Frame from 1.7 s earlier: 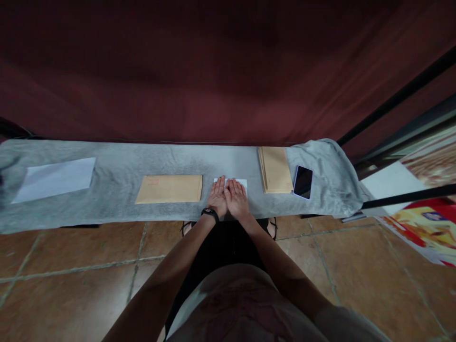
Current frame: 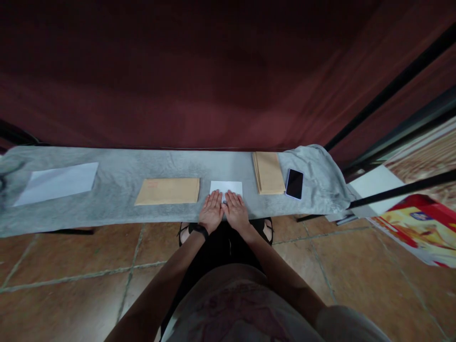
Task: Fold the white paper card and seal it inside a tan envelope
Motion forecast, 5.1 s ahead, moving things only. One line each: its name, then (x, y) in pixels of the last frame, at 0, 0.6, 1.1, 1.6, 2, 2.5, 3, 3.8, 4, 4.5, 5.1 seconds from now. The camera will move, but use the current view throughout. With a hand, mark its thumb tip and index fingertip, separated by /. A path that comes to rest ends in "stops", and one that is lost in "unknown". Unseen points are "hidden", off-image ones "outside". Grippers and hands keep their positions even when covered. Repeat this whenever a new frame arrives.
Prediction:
left hand: (222, 207)/(222, 194) (222, 210)/(215, 195) (221, 210)/(215, 196) (222, 209)/(215, 195) (222, 209)/(215, 195) (216, 204)/(208, 187) (230, 204)/(229, 192) (224, 201)/(225, 190) (224, 199)/(224, 187) (224, 196)/(215, 184) (220, 207)/(220, 194)
right hand: (224, 205)/(226, 194) (234, 203)/(238, 192) (217, 194)/(218, 184) (227, 192)/(230, 181) (232, 188)/(232, 181) (235, 190)/(228, 190) (225, 192)/(221, 187) (228, 184)/(225, 180) (224, 192)/(223, 185) (230, 194)/(234, 183) (233, 195)/(237, 184)

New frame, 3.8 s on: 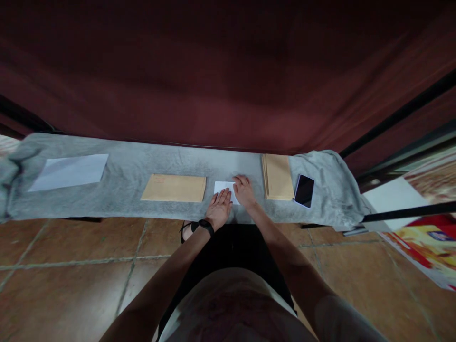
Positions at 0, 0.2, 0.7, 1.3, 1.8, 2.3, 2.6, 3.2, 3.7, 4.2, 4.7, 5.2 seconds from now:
left hand: (230, 204)/(231, 192) (230, 201)/(230, 189) (230, 198)/(221, 185) (225, 209)/(225, 196) (225, 214)/(226, 200) (225, 217)/(220, 201) (226, 219)/(220, 202) (236, 214)/(234, 199) (245, 201)/(245, 190) (242, 197)/(240, 185) (234, 198)/(233, 185) (231, 197)/(231, 185)
right hand: (235, 186)/(232, 181) (230, 194)/(229, 186) (236, 196)/(241, 185) (239, 197)/(244, 186) (232, 205)/(234, 193) (234, 214)/(238, 200) (239, 215)/(243, 201) (240, 214)/(243, 201) (240, 214)/(243, 201) (239, 213)/(243, 200) (237, 204)/(239, 194) (233, 195)/(235, 184)

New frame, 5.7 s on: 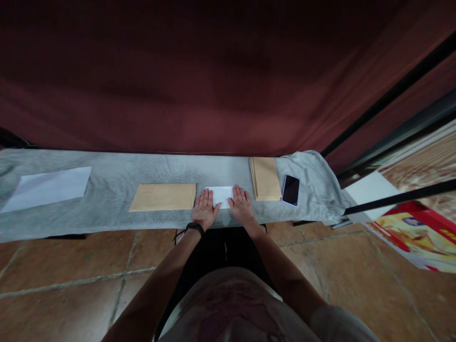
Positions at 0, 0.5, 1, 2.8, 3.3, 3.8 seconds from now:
left hand: (219, 204)/(211, 192) (213, 209)/(207, 196) (214, 218)/(214, 204) (190, 215)/(181, 203) (191, 216)/(181, 203) (189, 215)/(174, 200)

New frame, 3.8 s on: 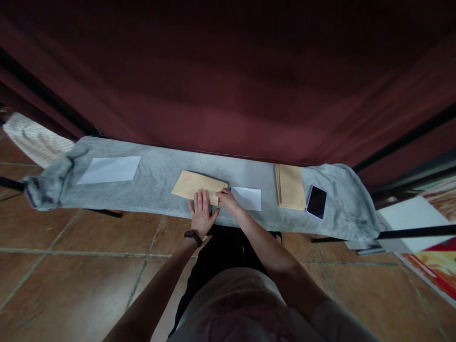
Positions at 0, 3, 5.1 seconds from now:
single tan envelope: (200, 188) (246, 245) (223, 224)
left hand: (217, 209)/(206, 192) (247, 258)/(265, 240) (225, 233)/(237, 212)
right hand: (215, 194)/(216, 194) (259, 252)/(273, 245) (266, 222)/(260, 220)

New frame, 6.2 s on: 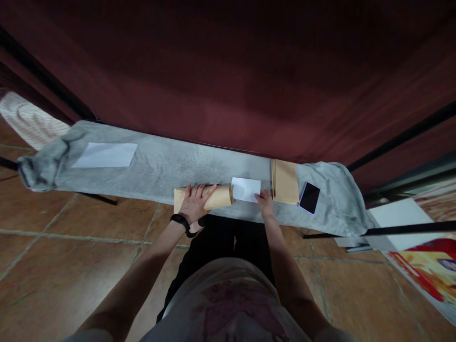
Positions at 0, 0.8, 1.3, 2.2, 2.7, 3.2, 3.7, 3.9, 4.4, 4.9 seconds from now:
folded white paper card: hidden (251, 193) (249, 201) (251, 202) (251, 200) hidden hidden hidden hidden hidden
single tan envelope: (204, 199) (206, 198) (208, 199) (222, 201) (227, 201) (234, 198) (242, 182) (244, 181) (240, 176) (239, 173)
left hand: (208, 209)/(214, 187) (213, 212)/(213, 186) (213, 214)/(215, 188) (226, 217)/(232, 191) (227, 215)/(233, 190) (230, 213)/(232, 187) (243, 206)/(241, 205) (244, 204)/(242, 202) (232, 195)/(231, 189) (234, 199)/(241, 190)

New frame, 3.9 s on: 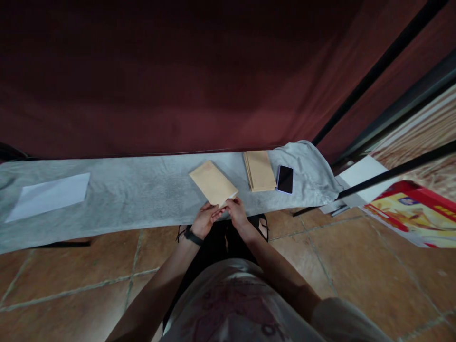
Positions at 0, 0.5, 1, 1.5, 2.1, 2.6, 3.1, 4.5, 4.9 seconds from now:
left hand: (221, 206)/(219, 204) (209, 199)/(207, 194) (212, 203)/(217, 192) (223, 204)/(223, 193) (221, 180)/(222, 171) (218, 171)/(221, 163) (222, 189)/(225, 180) (212, 203)/(219, 199) (210, 204)/(218, 199)
right hand: (226, 201)/(227, 199) (230, 195)/(231, 194) (227, 201)/(220, 197) (226, 202)/(219, 196) (224, 201)/(220, 196) (224, 201)/(219, 196) (228, 199)/(222, 195) (221, 176)/(221, 166) (219, 177)/(219, 166)

